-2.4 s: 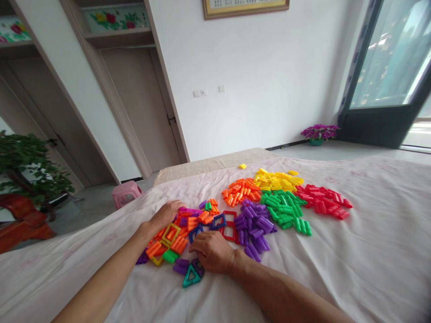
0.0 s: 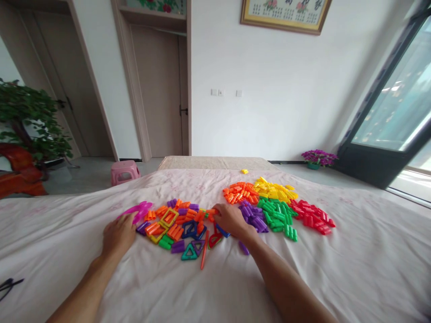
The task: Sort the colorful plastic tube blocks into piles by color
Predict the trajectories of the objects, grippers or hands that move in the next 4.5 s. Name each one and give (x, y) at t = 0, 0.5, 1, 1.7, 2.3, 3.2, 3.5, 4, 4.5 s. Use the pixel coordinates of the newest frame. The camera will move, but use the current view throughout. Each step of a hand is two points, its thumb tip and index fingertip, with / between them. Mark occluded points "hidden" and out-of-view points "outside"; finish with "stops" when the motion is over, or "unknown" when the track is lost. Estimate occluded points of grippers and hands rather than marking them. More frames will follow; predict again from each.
orange tube block: (211, 213) (239, 190) hidden hidden hidden hidden hidden hidden hidden
orange tube block: (211, 218) (211, 218) (223, 206) (237, 192) hidden hidden hidden hidden hidden
orange tube block: (199, 216) (199, 216) (199, 216) (199, 216) (200, 218) (234, 194) hidden hidden hidden
orange tube block: (191, 214) (191, 214) (191, 214) (191, 214) (191, 214) (191, 214) (191, 214) (202, 219) (218, 193)
right hand: (216, 214)/(216, 215) (239, 193)/(237, 189) (211, 216)/(209, 212) (237, 196)/(238, 186) (204, 221)/(196, 212) (231, 196)/(232, 187) (210, 209)/(207, 206) (204, 223)/(202, 218) (219, 203)/(218, 195)

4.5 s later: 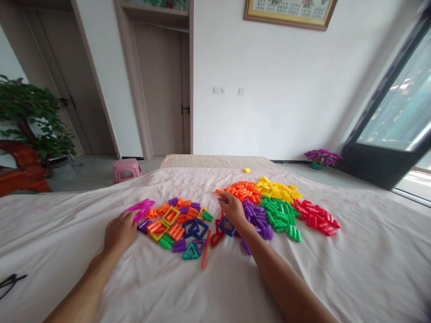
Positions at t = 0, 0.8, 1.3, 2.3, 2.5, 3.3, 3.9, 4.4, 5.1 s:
green tube block: (207, 216) (208, 212) (256, 192) hidden hidden hidden hidden hidden hidden
blue square frame: (191, 228) (191, 228) (191, 228) (191, 228) (191, 228) (191, 228) (191, 228) (188, 233) (184, 235)
right hand: (221, 202)/(220, 194) (210, 213)/(209, 211) (260, 191)/(257, 191) (207, 221)/(201, 218) (208, 220)/(206, 219) (200, 221)/(192, 211) (197, 224)/(192, 223) (196, 226)/(191, 227) (192, 230)/(185, 229)

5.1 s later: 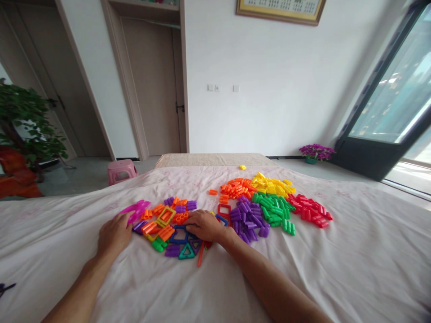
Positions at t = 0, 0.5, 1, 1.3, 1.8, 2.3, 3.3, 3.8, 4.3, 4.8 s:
orange tube block: (181, 217) (188, 210) (217, 193) (220, 196) (220, 196) (220, 196) hidden hidden hidden hidden
orange tube block: (166, 232) (166, 232) (166, 232) (166, 232) (166, 232) (166, 232) (166, 232) (166, 232) (166, 230) (177, 218)
blue square frame: (195, 228) (195, 228) (195, 228) (195, 228) (192, 231) hidden hidden (206, 221) (206, 221) hidden
right hand: (187, 228)/(181, 228) (191, 219)/(186, 220) (210, 204)/(206, 194) (203, 214)/(197, 206) (195, 225)/(187, 221) (193, 231)/(184, 227) (194, 226)/(185, 223) (186, 240)/(171, 236) (178, 246)/(167, 239) (188, 231)/(177, 225)

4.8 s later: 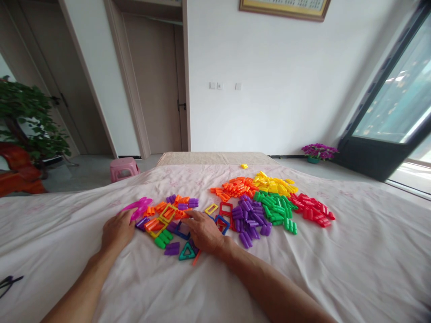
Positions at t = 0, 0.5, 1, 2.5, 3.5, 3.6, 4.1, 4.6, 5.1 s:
orange tube block: (181, 214) (182, 215) (183, 213) (192, 219) stops
right hand: (190, 228)/(179, 223) (191, 228)/(181, 225) (193, 225)/(181, 220) (196, 222)/(190, 214) stops

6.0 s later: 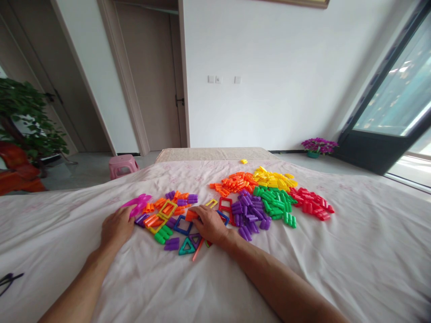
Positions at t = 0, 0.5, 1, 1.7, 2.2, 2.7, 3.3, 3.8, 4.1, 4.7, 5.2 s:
pink plastic toy: (137, 204) (137, 204) (137, 203) (137, 204) (137, 203) (126, 199) (141, 203) stops
orange tube block: (191, 215) (191, 216) (191, 216) (190, 219) (188, 217) (192, 213) (220, 193) hidden hidden hidden hidden
purple tube block: (192, 198) (192, 198) (192, 198) (192, 198) (192, 198) (192, 198) (192, 198) (192, 198) (190, 199) (205, 213) hidden
left hand: (131, 215)/(134, 205) (131, 214)/(134, 205) (131, 215)/(134, 206) (131, 215)/(135, 205) (131, 215)/(135, 206) (122, 208)/(121, 203) (136, 213)/(137, 205) stops
right hand: (195, 220)/(189, 212) (194, 220)/(188, 212) (194, 221)/(187, 213) (195, 223)/(188, 220) (194, 220)/(188, 211) (199, 216)/(194, 205) (220, 190)/(225, 183) (202, 202)/(195, 194) (190, 204)/(188, 193) (205, 200)/(202, 195) (201, 214)/(197, 210)

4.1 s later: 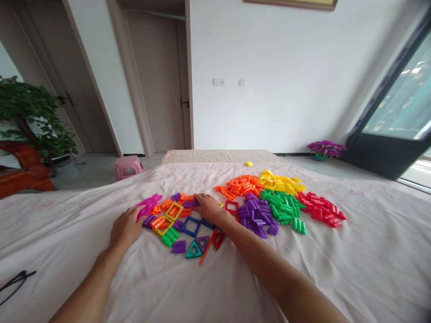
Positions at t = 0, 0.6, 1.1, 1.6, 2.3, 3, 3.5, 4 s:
purple tube block: (197, 202) (212, 217) hidden hidden hidden hidden hidden hidden
purple tube block: hidden (202, 208) (202, 208) (202, 208) (201, 209) (227, 195) hidden hidden
right hand: (196, 207)/(194, 196) (211, 203)/(208, 198) (208, 217)/(203, 214) (243, 197)/(240, 193) (203, 212)/(199, 206) (226, 197)/(225, 196) (236, 197)/(234, 196) unknown

